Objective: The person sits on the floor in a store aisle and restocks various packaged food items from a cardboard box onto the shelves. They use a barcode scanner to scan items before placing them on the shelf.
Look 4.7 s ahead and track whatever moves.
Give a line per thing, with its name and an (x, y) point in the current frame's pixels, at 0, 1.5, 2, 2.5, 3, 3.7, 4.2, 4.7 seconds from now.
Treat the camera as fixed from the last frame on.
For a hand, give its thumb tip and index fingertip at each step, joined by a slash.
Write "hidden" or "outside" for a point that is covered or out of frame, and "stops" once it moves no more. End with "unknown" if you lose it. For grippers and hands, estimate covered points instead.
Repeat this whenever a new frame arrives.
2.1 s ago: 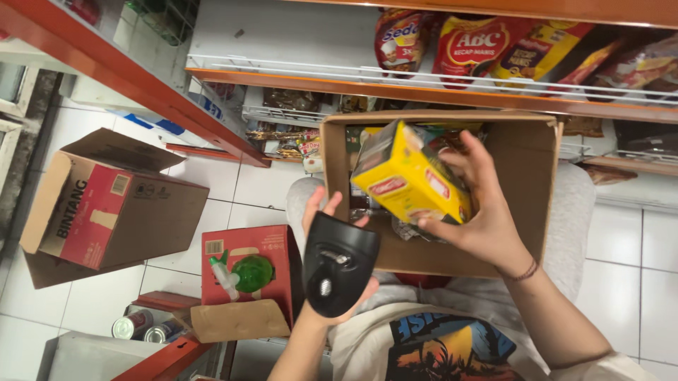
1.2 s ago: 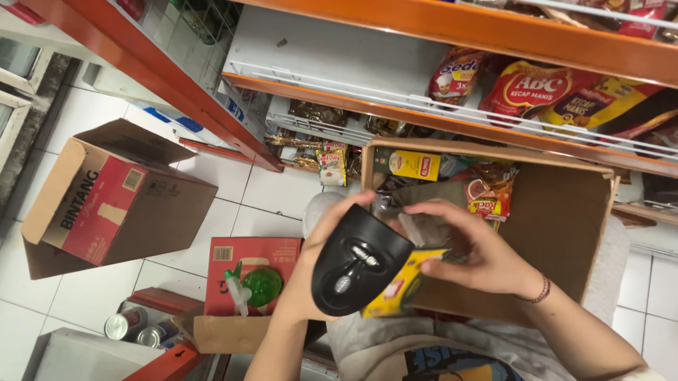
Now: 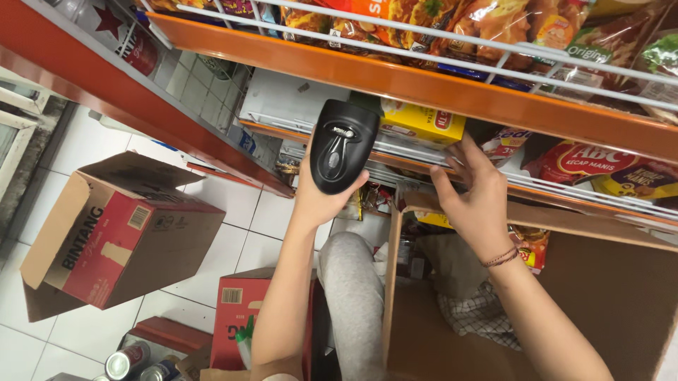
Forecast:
black barcode scanner: (342, 144) (450, 357) (456, 365) outside outside outside outside (339, 326)
yellow Tong Tji tea box: (413, 119) (399, 130) stops
yellow Tong Tji tea box: (432, 219) (431, 209) (462, 234) (550, 328) (597, 369) (569, 366) (509, 331) (389, 241)
left hand: (367, 175)/(343, 132) outside/(463, 365) outside/(466, 379) outside outside outside outside (384, 330)/(324, 266)
right hand: (436, 169)/(460, 131) (451, 235)/(466, 203) (479, 263)/(503, 233) (629, 352)/(603, 333) outside/(623, 371) outside/(597, 380) outside/(586, 366) (430, 284)/(465, 247)

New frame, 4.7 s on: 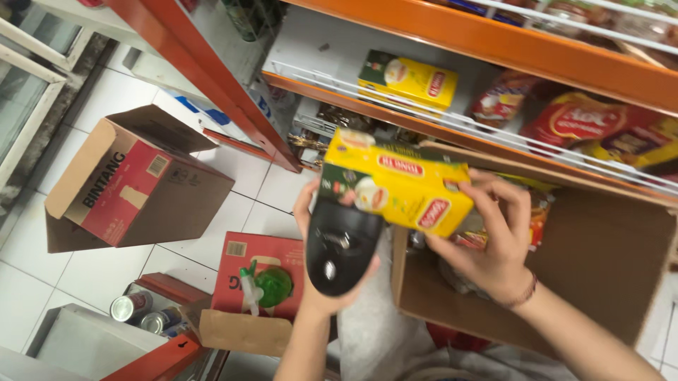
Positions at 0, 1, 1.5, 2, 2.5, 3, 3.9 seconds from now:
black barcode scanner: (340, 246) (267, 73) (282, 66) (281, 63) (282, 67) (314, 178) (459, 299)
yellow Tong Tji tea box: (395, 185) (325, 65) (328, 66) (327, 67) (328, 58) (325, 65) (325, 65)
left hand: (380, 256)/(333, 190) (293, 100)/(278, 83) (300, 92)/(279, 60) (298, 90)/(281, 62) (303, 93)/(275, 53) (337, 202)/(331, 193) (476, 337)/(475, 317)
right hand: (429, 226)/(464, 184) (355, 109)/(366, 56) (353, 115)/(360, 74) (372, 115)/(355, 82) (367, 104)/(356, 80) (382, 182)/(379, 161) (525, 247)/(530, 218)

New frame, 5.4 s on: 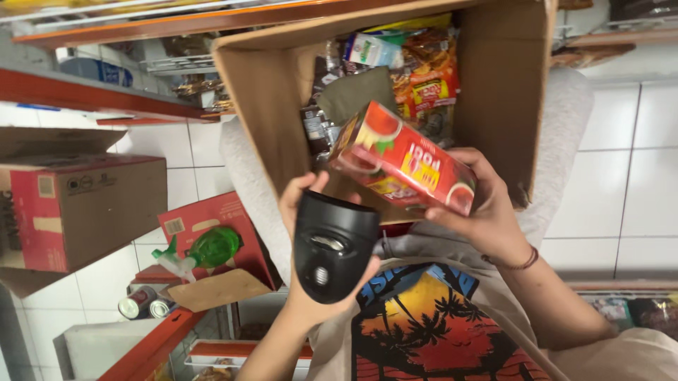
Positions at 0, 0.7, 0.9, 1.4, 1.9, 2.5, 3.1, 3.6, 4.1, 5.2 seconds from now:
black barcode scanner: (333, 246) (213, 233) (202, 238) (156, 232) (144, 229) (127, 207) (7, 25) outside (65, 61) (320, 194)
red Teh Poci tea box: (405, 161) (284, 218) (283, 227) (217, 128) (176, 108) (157, 115) outside outside outside outside
checkered cloth: (400, 157) (400, 157) (400, 157) (400, 157) (400, 157) (400, 157) (400, 157) (400, 157) (400, 157) (385, 152)
left hand: (379, 263)/(317, 185) (244, 264)/(246, 193) (234, 269)/(238, 202) (176, 258)/(191, 205) (168, 249)/(170, 193) (162, 218)/(142, 166) (67, 54)/(31, 22) (66, 22)/outside (116, 88)/(86, 59) (345, 220)/(341, 201)
right hand: (428, 213)/(442, 158) (348, 237)/(346, 188) (336, 243)/(323, 166) (266, 173)/(286, 78) (232, 189)/(230, 122) (215, 136)/(236, 48) outside (152, 1)/outside (148, 17)/outside (393, 160)/(386, 137)

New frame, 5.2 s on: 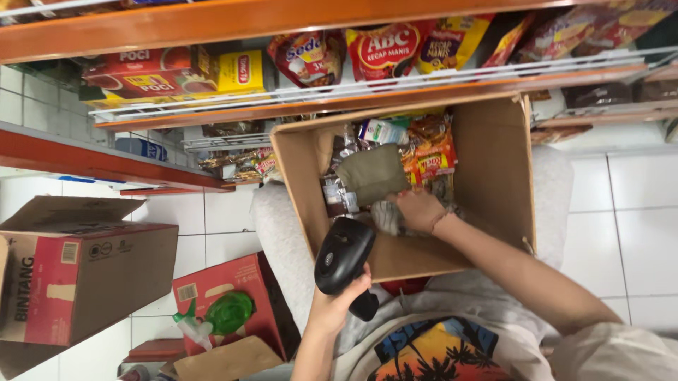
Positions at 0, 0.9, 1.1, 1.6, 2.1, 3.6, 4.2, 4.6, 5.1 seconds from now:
black barcode scanner: (343, 256) (333, 259) (336, 258) (340, 257) (381, 287) hidden hidden (364, 204) (364, 204)
red Teh Poci tea box: (148, 72) (148, 72) (148, 72) (148, 72) (148, 72) (148, 72) (148, 72) (139, 61) (145, 63)
red Teh Poci tea box: hidden (395, 203) (396, 202) (416, 195) (469, 207) (427, 209) (342, 204) (293, 141) (277, 125)
checkered cloth: (394, 215) (359, 159) stops
left hand: (368, 280)/(362, 262) (357, 280)/(357, 255) (358, 281)/(360, 256) (361, 280)/(361, 258) (411, 316)/(391, 270) (395, 254)/(363, 172) (281, 213)/(263, 173) (155, 102)/(131, 51) (154, 90)/(144, 65)
right hand: (401, 221)/(393, 201) (417, 206)/(415, 185) (419, 215)/(415, 178) (428, 208)/(434, 170) (498, 234)/(527, 185) (478, 219)/(469, 197) (370, 225)/(382, 159) (340, 163)/(382, 104) (335, 151)/(374, 99)

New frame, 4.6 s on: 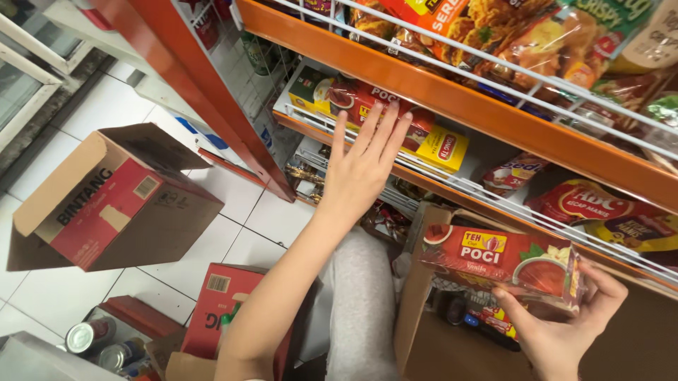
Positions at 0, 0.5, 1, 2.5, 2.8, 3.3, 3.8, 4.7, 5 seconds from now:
red Teh Poci tea box: (379, 110) (379, 114) (334, 121) (313, 92) stops
red Teh Poci tea box: (500, 260) (503, 245) (441, 218) (429, 147) (426, 143) (417, 135) stops
left hand: (379, 150)/(402, 113) (379, 139)/(390, 120) (335, 134)/(346, 108) (375, 169)/(359, 128) (380, 169)/(358, 130) (381, 168)/(365, 131) (385, 170)/(372, 136) (464, 360)/(472, 341) (488, 365)/(496, 348)
right hand: (503, 288)/(586, 270) (503, 275)/(593, 269) (457, 254)/(497, 233) (435, 185)/(468, 170) (441, 185)/(469, 169) (440, 183)/(462, 167) (436, 184)/(463, 157) (467, 287)/(504, 256) (457, 290)/(462, 258)

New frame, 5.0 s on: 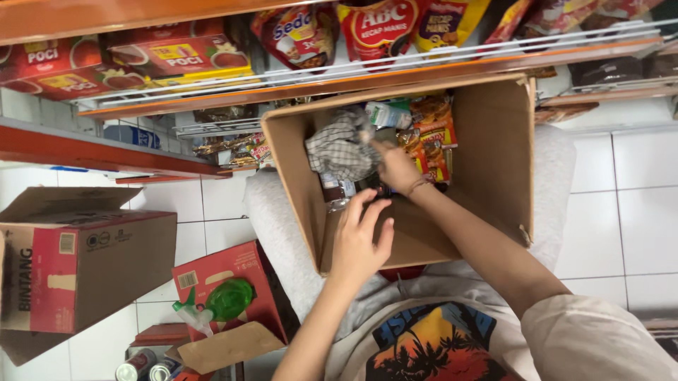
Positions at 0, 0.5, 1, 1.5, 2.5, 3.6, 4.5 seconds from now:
black barcode scanner: (379, 190) (379, 190) (379, 190) (379, 190) (379, 190) (390, 249) (508, 228)
checkered cloth: (342, 146) (333, 153) (371, 146) stops
orange Racik seasoning packet: (433, 124) (433, 124) (443, 132) (504, 182) (580, 196) outside outside
left hand: (388, 221)/(387, 203) (411, 153)/(415, 129) (415, 134)/(416, 128) (484, 261)/(476, 254) (421, 198)/(428, 190) (524, 313)/(490, 232) (504, 228)/(511, 223)
right hand: (380, 168)/(370, 138) (350, 191)/(341, 169) (361, 193)/(358, 184) (504, 184)/(474, 163) (589, 194)/(545, 172) outside outside

